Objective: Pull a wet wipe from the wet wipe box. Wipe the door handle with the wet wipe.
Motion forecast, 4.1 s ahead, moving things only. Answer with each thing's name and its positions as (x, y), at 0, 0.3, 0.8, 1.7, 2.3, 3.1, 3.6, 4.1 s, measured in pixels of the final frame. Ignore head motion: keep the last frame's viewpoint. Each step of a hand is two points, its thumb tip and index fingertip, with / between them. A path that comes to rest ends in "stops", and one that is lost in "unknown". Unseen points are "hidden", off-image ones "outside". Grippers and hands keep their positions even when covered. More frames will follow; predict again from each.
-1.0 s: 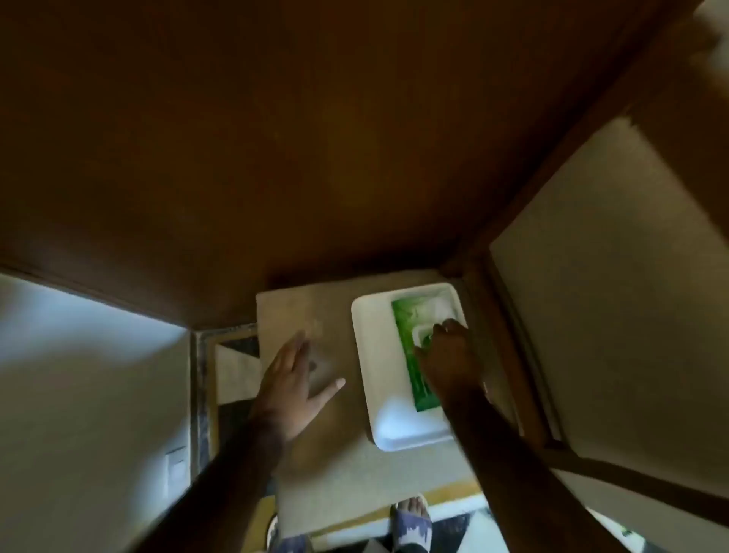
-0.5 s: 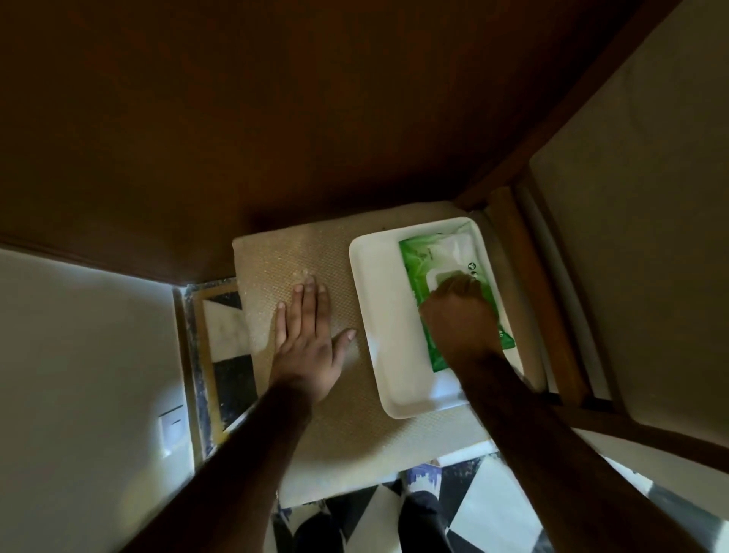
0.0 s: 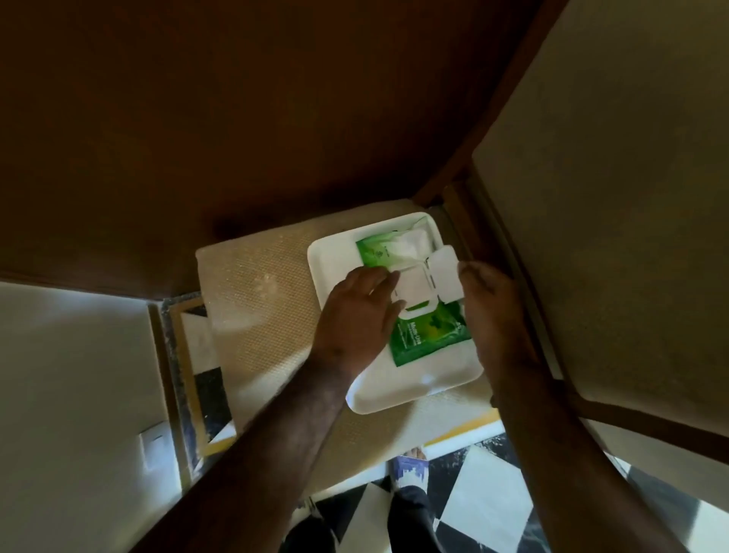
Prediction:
white wet wipe: hidden hidden (357, 269) (14, 249) hidden hidden hidden hidden
white flip lid of green wet wipe pack: (445, 274) (446, 274) (410, 288) hidden hidden hidden hidden hidden
left hand: (399, 301)/(389, 274) (408, 298)/(400, 279) (367, 273)/(358, 274) outside/(27, 230) unknown
right hand: (461, 265)/(452, 266) (464, 262)/(455, 264) (405, 302)/(409, 288) outside/(13, 223) unknown

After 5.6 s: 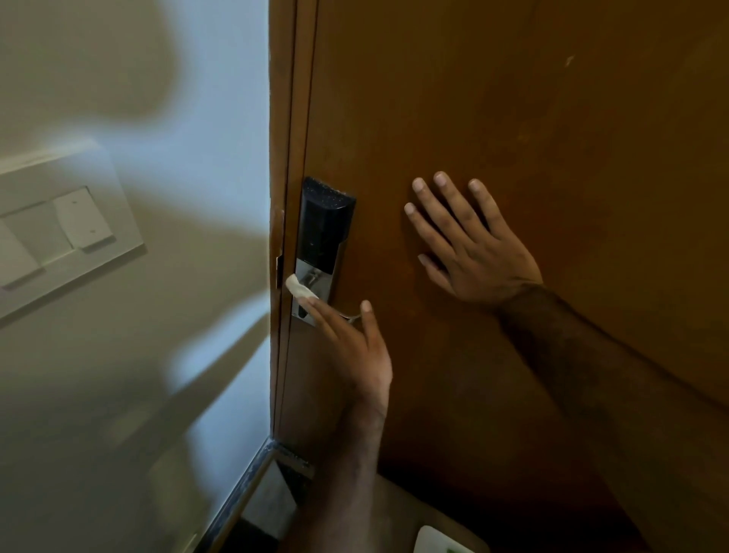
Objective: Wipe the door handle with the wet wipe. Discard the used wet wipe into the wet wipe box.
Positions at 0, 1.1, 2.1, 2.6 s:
white wet wipe: (300, 288) (335, 372) (439, 446) outside
left hand: (366, 300)/(309, 292) (329, 375)/(330, 363) (418, 423)/(436, 429) outside/(437, 551)
right hand: (421, 252)/(413, 194) (389, 304)/(395, 268) (450, 431)/(442, 426) outside

